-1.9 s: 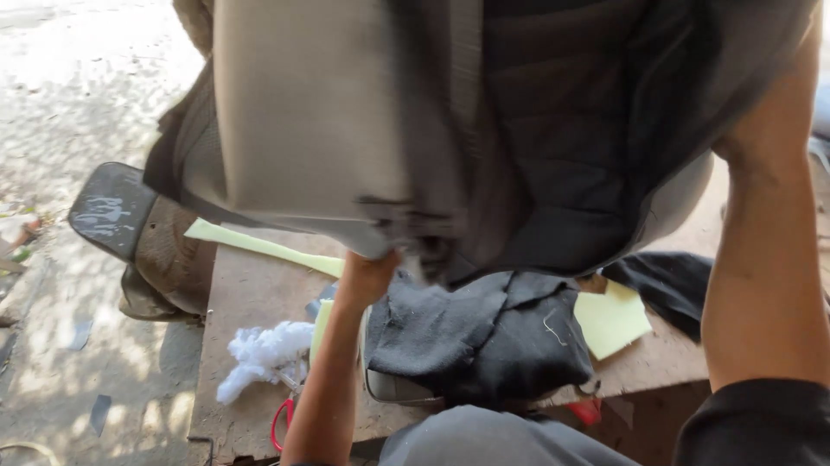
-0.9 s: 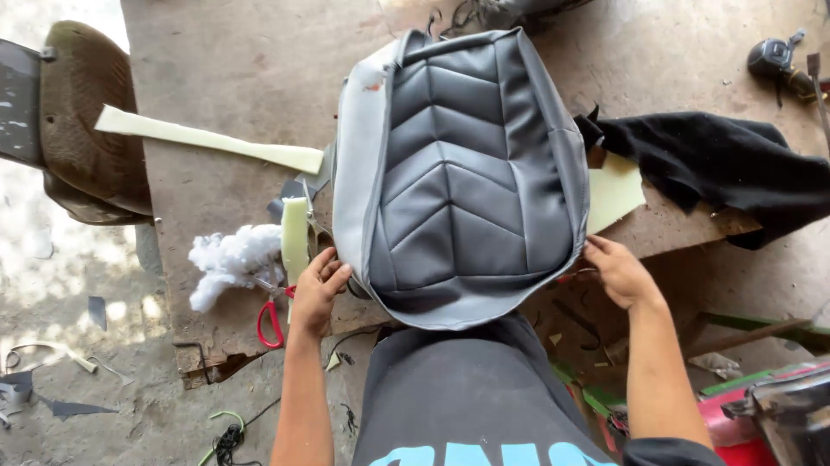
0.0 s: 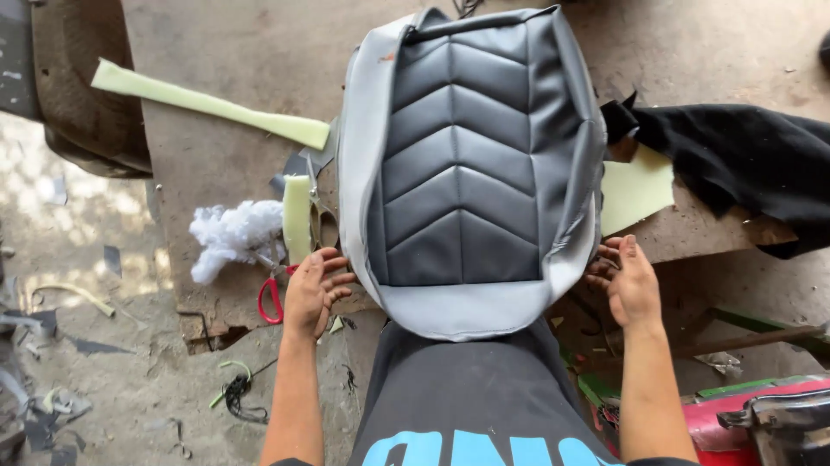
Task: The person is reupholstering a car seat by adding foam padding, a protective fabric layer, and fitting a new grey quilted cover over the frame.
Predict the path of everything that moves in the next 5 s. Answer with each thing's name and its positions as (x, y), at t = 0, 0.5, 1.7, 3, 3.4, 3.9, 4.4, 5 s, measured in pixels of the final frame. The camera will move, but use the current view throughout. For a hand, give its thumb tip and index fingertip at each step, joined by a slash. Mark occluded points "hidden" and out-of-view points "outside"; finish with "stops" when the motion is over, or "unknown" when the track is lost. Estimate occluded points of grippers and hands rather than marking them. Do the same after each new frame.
grey quilted seat cover: (469, 175) (466, 168) (439, 167) (465, 177) (474, 209) (481, 242) (471, 233) (477, 240)
left hand: (316, 254)/(334, 252) (354, 269)/(346, 274) (350, 265)/(340, 276) (358, 266)/(357, 251) (366, 307)/(368, 292) (402, 362)/(394, 353) (367, 379)/(337, 374) (597, 316)/(620, 298)
right hand: (633, 235)/(609, 241) (585, 243)/(588, 244) (572, 242)/(573, 234) (561, 229)/(574, 215) (558, 258)/(564, 244) (575, 277)/(572, 267) (597, 274)/(591, 266) (636, 287)/(619, 268)

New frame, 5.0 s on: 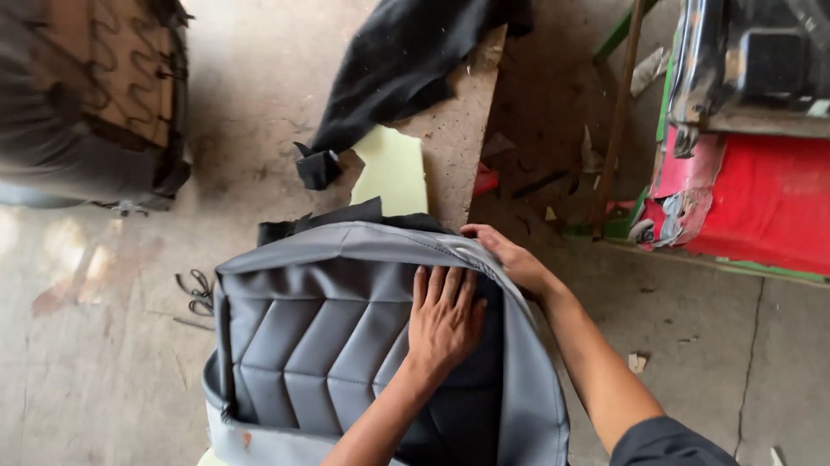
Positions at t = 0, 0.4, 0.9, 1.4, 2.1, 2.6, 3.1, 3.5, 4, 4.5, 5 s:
grey quilted seat cover: (383, 349) (378, 337) (397, 307) (429, 238) (341, 379) (341, 379) (380, 342) (374, 347) (363, 361) stops
seat cushion with black fabric layer: (344, 223) (359, 213) hidden hidden hidden hidden hidden hidden hidden hidden hidden
left hand: (485, 299)/(474, 269) (483, 290)/(476, 260) (479, 277)/(466, 250) outside outside outside outside outside outside outside outside
right hand: (479, 230)/(460, 229) (488, 251)/(483, 248) (557, 239)/(552, 236) (525, 202)/(524, 196) outside outside outside outside outside outside outside

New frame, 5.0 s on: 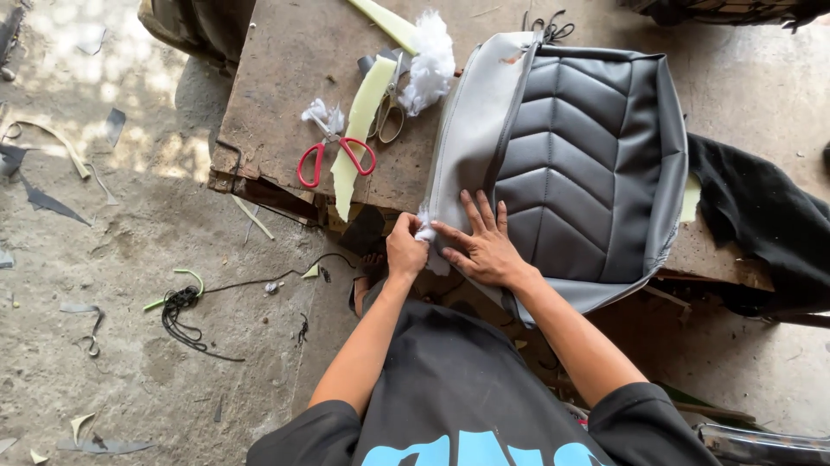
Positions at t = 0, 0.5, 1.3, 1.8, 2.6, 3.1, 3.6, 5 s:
left hand: (423, 235)/(422, 226) (423, 234)/(420, 220) (425, 229)/(424, 203) (427, 229)/(432, 218) (435, 259)/(426, 230) (435, 250)/(423, 236) (441, 248)/(421, 236) (405, 220)/(407, 212)

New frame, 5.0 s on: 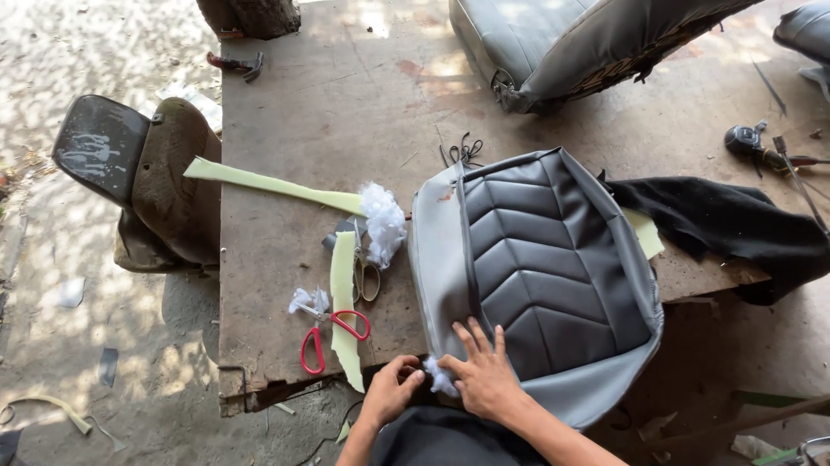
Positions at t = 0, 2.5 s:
grey quilted seat cover: (534, 278) (571, 284)
small tuft of white stuffing: (440, 375) (460, 373)
left hand: (420, 375)/(419, 365) (424, 361)/(447, 335)
right hand: (459, 387)/(443, 364) (494, 399)/(494, 355)

